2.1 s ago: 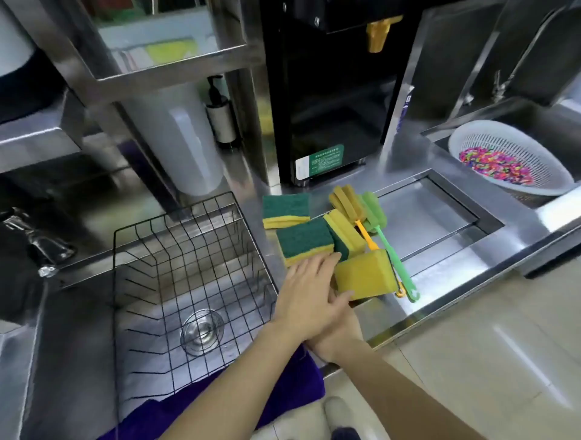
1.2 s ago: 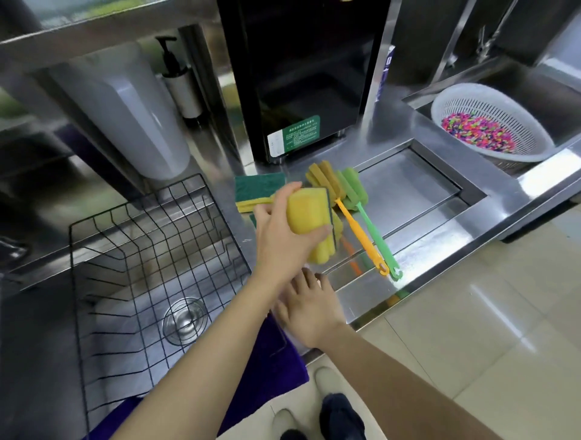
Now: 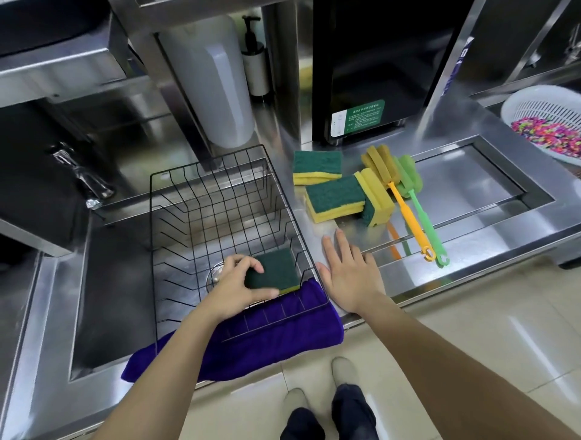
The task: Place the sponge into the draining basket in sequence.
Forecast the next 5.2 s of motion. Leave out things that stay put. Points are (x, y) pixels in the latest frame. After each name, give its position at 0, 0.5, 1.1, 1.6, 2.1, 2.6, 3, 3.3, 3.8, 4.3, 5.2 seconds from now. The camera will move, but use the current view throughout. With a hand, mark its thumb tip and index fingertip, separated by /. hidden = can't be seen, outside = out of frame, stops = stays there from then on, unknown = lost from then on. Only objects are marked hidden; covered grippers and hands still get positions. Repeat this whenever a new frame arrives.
yellow and green sponge: (335, 198) (335, 198) (344, 195) (324, 181) (233, 219) (263, 240) (265, 240) (263, 239) stops
yellow and green sponge: (374, 197) (374, 197) (374, 197) (374, 197) (374, 197) (374, 197) (374, 197) (374, 197) (374, 197) (380, 203) (227, 206)
left hand: (274, 292)/(263, 275) (262, 276)/(256, 268) (338, 205)/(333, 176) (326, 195)/(306, 164) (235, 237)/(218, 211) (264, 252)/(255, 224) (260, 228)/(253, 225) (256, 225)/(247, 217) (341, 193)/(364, 157) (367, 200)/(381, 184) (222, 188)/(225, 179)

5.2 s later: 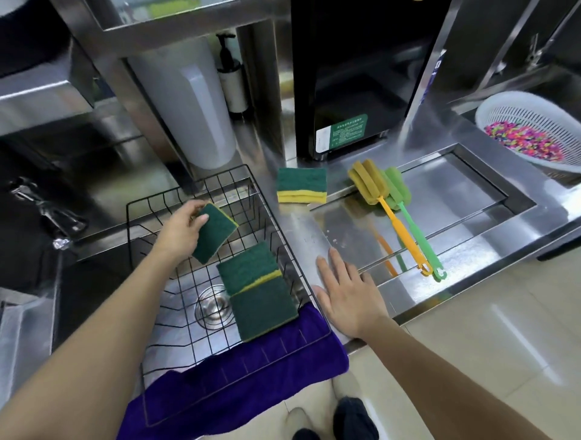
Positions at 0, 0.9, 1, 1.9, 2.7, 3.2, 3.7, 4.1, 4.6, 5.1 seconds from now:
yellow and green sponge: (213, 232) (238, 238) (239, 237) (243, 234) stops
yellow and green sponge: (301, 185) (301, 185) (301, 185) (301, 185) (314, 180) (244, 164) (225, 194) (231, 205) (236, 208) (238, 207)
left hand: (207, 214)/(210, 204) (226, 230)/(225, 226) (228, 228)/(227, 224) (280, 215)/(270, 202) (321, 197)/(308, 161) (263, 182)/(228, 144) (230, 210)/(213, 174) (231, 217)/(225, 189) (255, 214)/(232, 196) (254, 212)/(228, 196)
right hand: (316, 284)/(322, 261) (314, 283)/(323, 264) (313, 282)/(323, 263) (343, 276)/(337, 262) (364, 275)/(358, 244) (363, 278)/(361, 260) (365, 272)/(353, 244) (362, 274)/(357, 253) stops

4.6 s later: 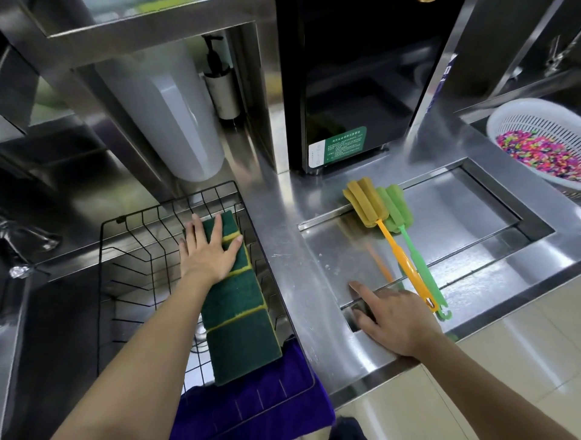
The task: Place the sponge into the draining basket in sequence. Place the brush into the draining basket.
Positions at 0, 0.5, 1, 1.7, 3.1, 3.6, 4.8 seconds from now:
orange-handled yellow sponge brush: (389, 239) (389, 239) (391, 242) (348, 194) (166, 304) (189, 303) (190, 309)
green sponge brush: (411, 245) (411, 245) (411, 245) (411, 245) (411, 245) (411, 245) (394, 241)
left hand: (240, 235)/(217, 213) (238, 233)/(213, 213) (367, 240)/(393, 214) (338, 203)/(356, 189) (165, 297)/(171, 298) (194, 307)/(192, 319) (398, 277)/(394, 275)
right hand: (356, 309)/(355, 285) (356, 308)/(354, 284) (361, 310)/(348, 275) (364, 312)/(347, 273) (293, 303)/(303, 285) (294, 303)/(303, 285) (298, 311)/(303, 282)

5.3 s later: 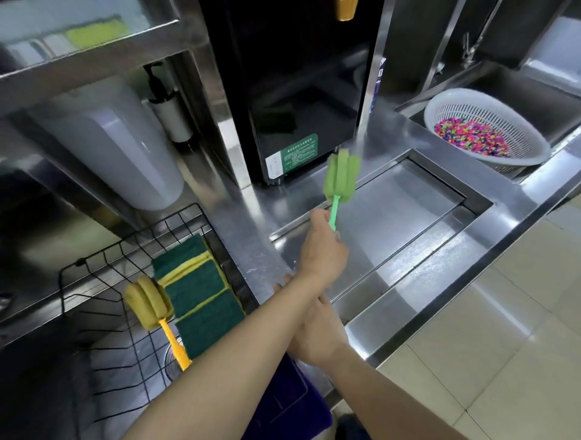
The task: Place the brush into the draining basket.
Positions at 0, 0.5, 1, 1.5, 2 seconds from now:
green sponge brush: (334, 213) (159, 248) (133, 343) (148, 345) (149, 346)
left hand: (332, 236)/(330, 219) (154, 263)/(171, 257) (130, 355)/(142, 351) (146, 354)/(153, 360) (150, 355)/(158, 360)
right hand: (277, 323)/(283, 310) (280, 310)/(282, 294) stops

